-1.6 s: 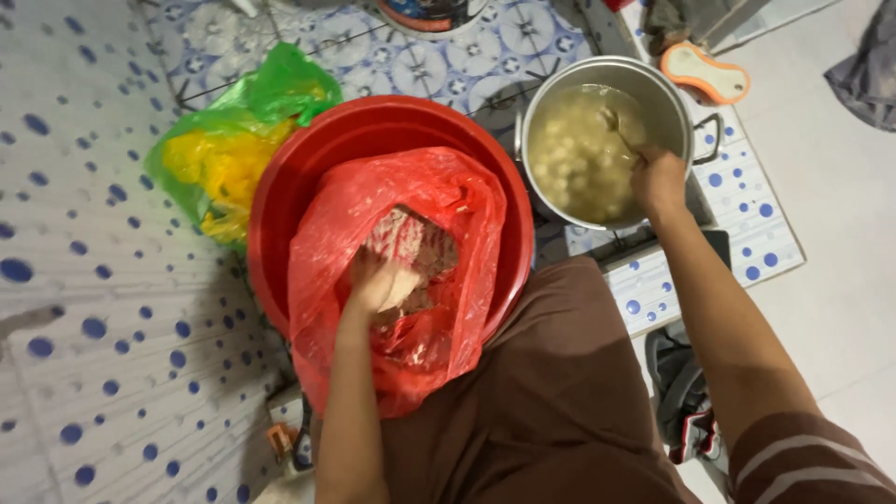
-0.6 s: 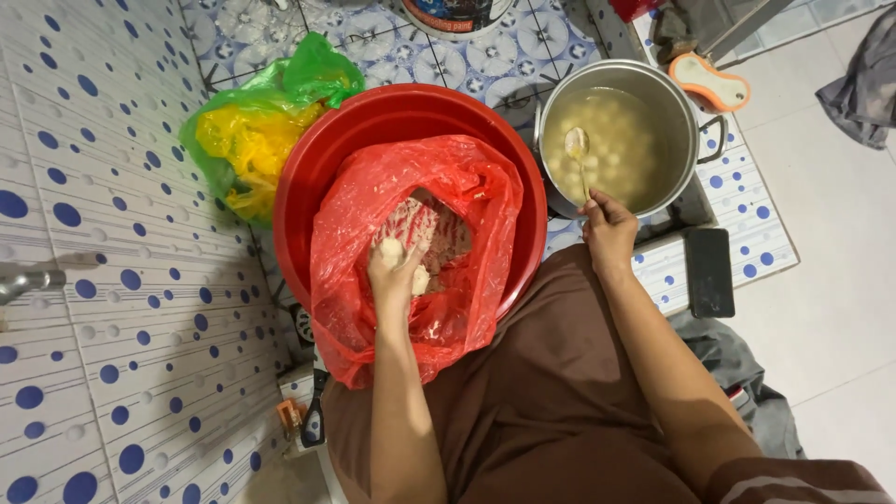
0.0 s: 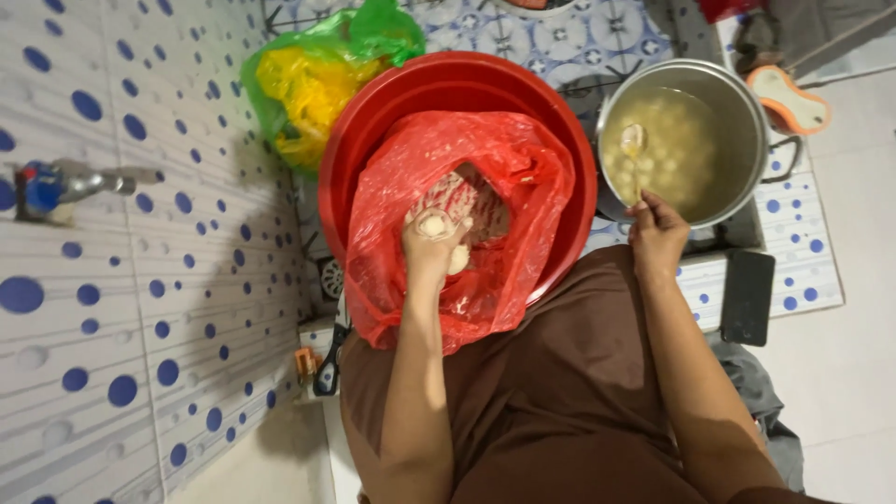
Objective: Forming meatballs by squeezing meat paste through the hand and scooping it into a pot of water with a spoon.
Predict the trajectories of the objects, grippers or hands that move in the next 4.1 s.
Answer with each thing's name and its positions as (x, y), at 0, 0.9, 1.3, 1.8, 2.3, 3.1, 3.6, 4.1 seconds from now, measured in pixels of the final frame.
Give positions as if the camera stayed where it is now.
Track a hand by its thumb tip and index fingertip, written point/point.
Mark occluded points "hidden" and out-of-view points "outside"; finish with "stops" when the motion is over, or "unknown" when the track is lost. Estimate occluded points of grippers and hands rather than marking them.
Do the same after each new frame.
gold metal spoon: (634, 162) (629, 163) (629, 161) (629, 160) (558, 152) (475, 220) (463, 237) (511, 229)
pale meatball: (434, 225) (429, 228) (430, 228) (431, 229) (433, 228) (441, 230) (435, 230) (486, 210)
left hand: (469, 224)/(447, 217) (462, 227)/(447, 229) (460, 215)/(454, 222) (465, 223)/(448, 238) (476, 228)/(459, 212) (484, 227)/(458, 216) (465, 228)/(457, 228) (461, 234)/(455, 235)
right hand: (643, 203)/(644, 192) (639, 199)/(640, 189) (638, 200)/(639, 189) (638, 200)/(639, 189) (588, 198)/(582, 181) (529, 251)/(508, 240) (510, 262)/(494, 255) (551, 254)/(537, 245)

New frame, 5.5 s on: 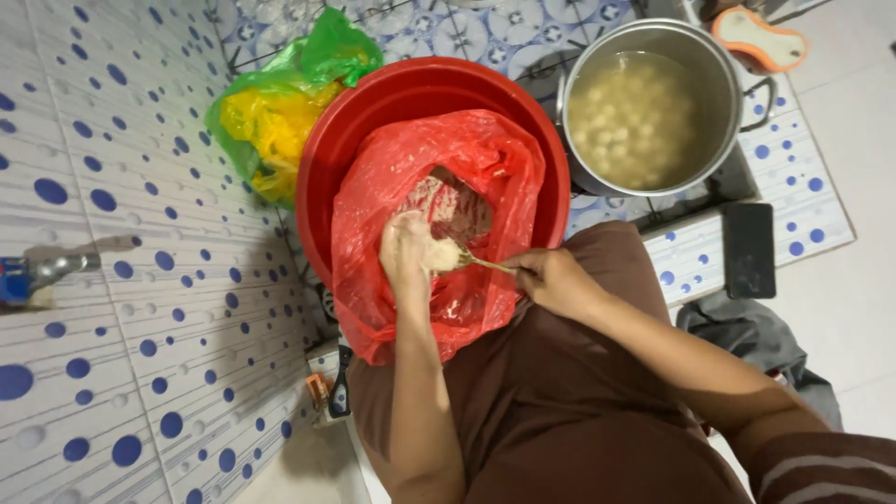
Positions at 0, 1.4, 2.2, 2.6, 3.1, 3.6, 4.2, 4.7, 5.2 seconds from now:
gold metal spoon: (479, 262) (485, 188) (486, 185) (486, 185) (485, 185) (457, 210) (432, 247) (541, 202) (640, 173)
pale meatball: hidden (408, 243) (409, 246) (406, 246) (403, 246) (409, 241) (410, 241) (515, 186) hidden
left hand: (412, 221)/(417, 210) (443, 238)/(421, 228) (446, 238)/(423, 233) (426, 228)/(427, 242) (445, 233)/(427, 250) (444, 233)/(421, 223) (444, 243)/(436, 231) (441, 239)/(432, 241) (437, 241)/(432, 250)
right hand: (520, 279)/(504, 271) (515, 211)/(504, 202) (515, 212)/(506, 202) (516, 212)/(506, 202) (516, 212)/(505, 202) (506, 235)/(486, 225) (476, 266)/(457, 260) (581, 234)/(566, 230) (657, 204)/(653, 196)

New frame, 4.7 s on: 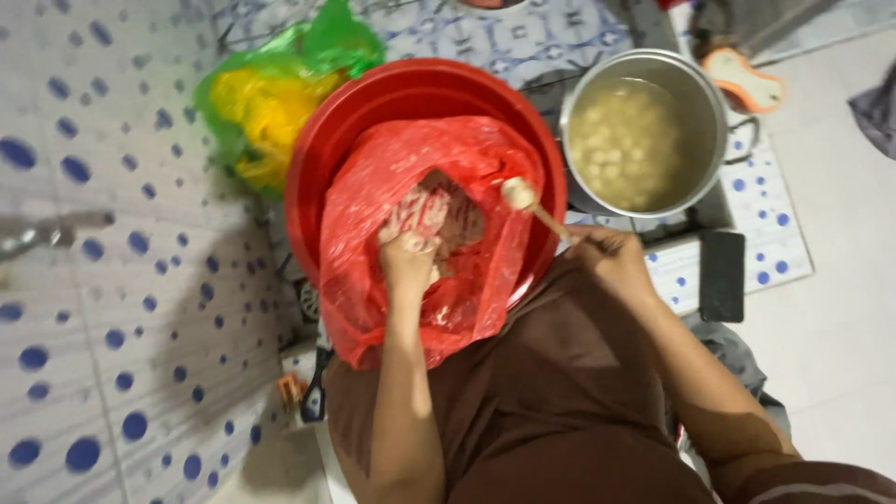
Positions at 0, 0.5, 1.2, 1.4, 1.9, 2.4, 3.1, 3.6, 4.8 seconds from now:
gold metal spoon: (542, 213) (632, 194) (478, 269) (474, 267) (497, 199) (497, 186) (494, 187) (496, 187) (454, 228)
lump of pale meat paste: (424, 262) (419, 262) (442, 244) (429, 241) (407, 261) (399, 266) (414, 264) (415, 259) (430, 264)
pale meatball: hidden hidden hidden hidden (382, 241) (377, 253) (390, 247) (400, 243) (415, 242)
left hand: (436, 241)/(427, 243) (431, 243)/(425, 252) (458, 230)/(449, 223) (448, 228)/(438, 225) (419, 234)/(402, 241) (414, 234)/(402, 228) (433, 236)/(422, 234) (420, 235)/(414, 229) (452, 236)/(433, 228)
right hand: (579, 248)/(564, 243) (646, 225)/(643, 217) (514, 289)/(500, 280) (506, 284)/(492, 276) (521, 228)/(514, 221) (522, 219)/(515, 209) (519, 218)/(512, 206) (520, 219)/(513, 206) (508, 256)/(488, 246)

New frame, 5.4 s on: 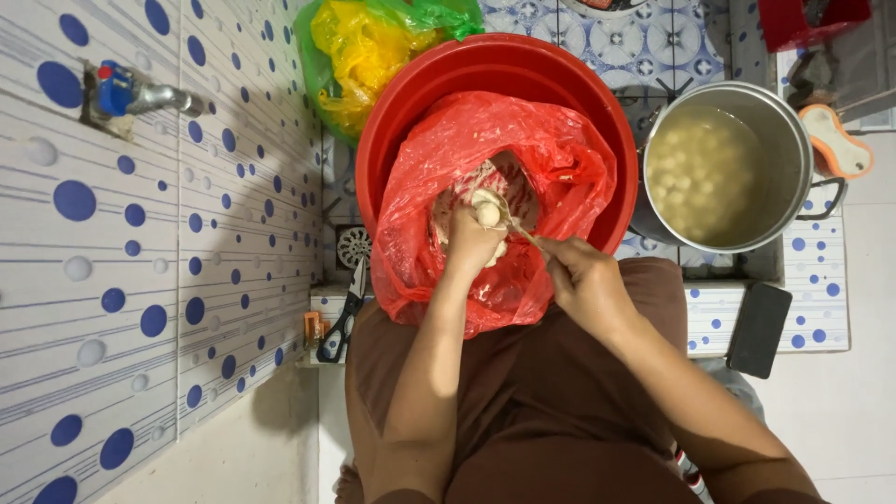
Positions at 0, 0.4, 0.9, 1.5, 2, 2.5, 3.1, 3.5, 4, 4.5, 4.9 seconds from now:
gold metal spoon: (515, 227) (599, 219) (722, 221) (548, 267) (546, 283) (583, 284) (605, 292) (607, 257) (584, 221) stops
lump of pale meat paste: (491, 246) (483, 221) (480, 227) (504, 237) (501, 243) (463, 236) (465, 216) (460, 217) (462, 235) (466, 228) (464, 228)
pale meatball: (487, 214) (579, 197) hidden hidden hidden hidden hidden hidden hidden hidden hidden
left hand: (506, 226)/(501, 217) (500, 225)/(494, 231) (497, 223)/(490, 231) (532, 218)/(510, 209) (504, 229)/(502, 221) (492, 218)/(467, 206) (492, 194)/(476, 185) (454, 188)/(471, 207) (498, 223)/(481, 226) (498, 223)/(481, 210) (493, 219)/(488, 219)
right hand: (551, 258)/(536, 246) (632, 256)/(617, 247) (732, 251)/(730, 238) (576, 287)/(564, 279) (587, 309)/(570, 297) (620, 320)/(607, 307) (637, 330)/(628, 313) (633, 298)/(627, 282) (599, 262)/(597, 248) stops

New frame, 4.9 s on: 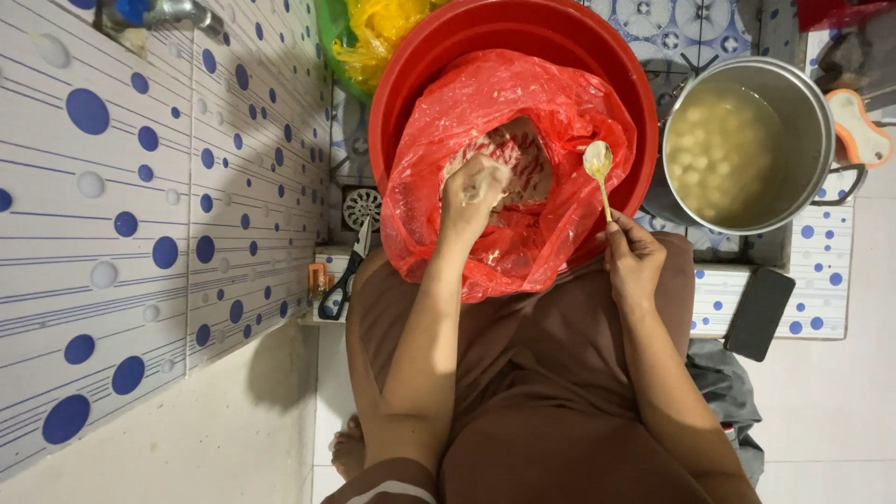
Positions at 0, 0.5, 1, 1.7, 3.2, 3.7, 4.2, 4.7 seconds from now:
gold metal spoon: (602, 183) (606, 184) (579, 172) (525, 194) (603, 211) (549, 223) (522, 235) (566, 175)
lump of pale meat paste: (483, 182) (483, 193) (494, 185) (493, 197) (500, 192) (516, 192) (482, 197) (458, 178)
left hand: (514, 174)/(509, 174) (514, 179)/(500, 188) (534, 185)/(514, 162) (515, 190)/(509, 182) (530, 189)/(515, 187) (540, 189)/(543, 196) (468, 161)/(474, 160) (444, 145)/(456, 142)
right hand: (614, 225)/(611, 211) (617, 228)/(616, 212) (605, 217)/(599, 201) (562, 229)/(544, 214) (638, 252)/(632, 238) (579, 242)/(565, 237) (575, 268)/(550, 251) (587, 224)/(578, 214)

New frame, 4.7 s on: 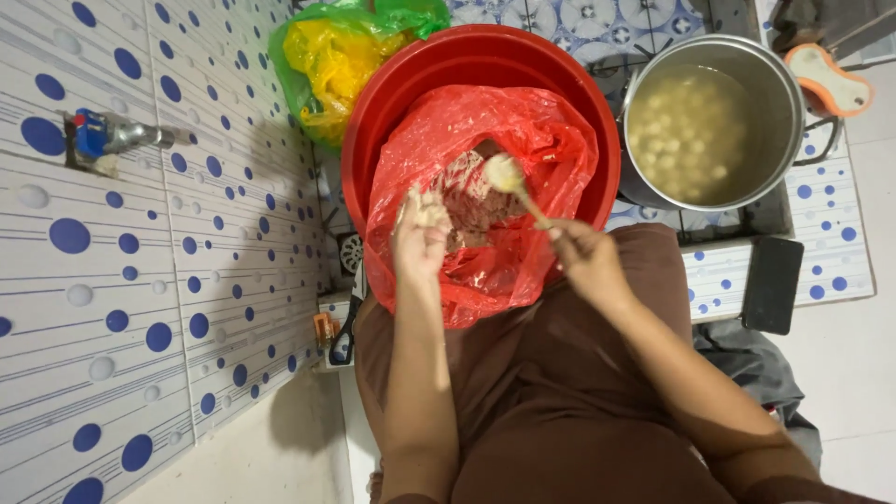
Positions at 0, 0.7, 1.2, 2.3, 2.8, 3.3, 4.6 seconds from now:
gold metal spoon: (522, 195) (561, 174) (554, 176) (533, 184) (479, 214) (490, 235) (701, 138)
lump of pale meat paste: (427, 217) (443, 219) (445, 228) stops
pale meatball: hidden hidden (442, 222) (445, 219) (446, 221) (465, 222) hidden
left hand: (407, 190)/(418, 185) (450, 204)/(460, 210) (480, 219)/(465, 227) (487, 213)/(468, 201) (483, 211)/(462, 214) (480, 222)/(462, 207) (465, 230)/(463, 231)
right hand: (552, 235)/(542, 228) (573, 211)/(564, 205) (568, 212)/(559, 204) (559, 224)/(552, 215) (527, 241)/(511, 231) (536, 261)/(525, 251) (717, 164)/(710, 156)

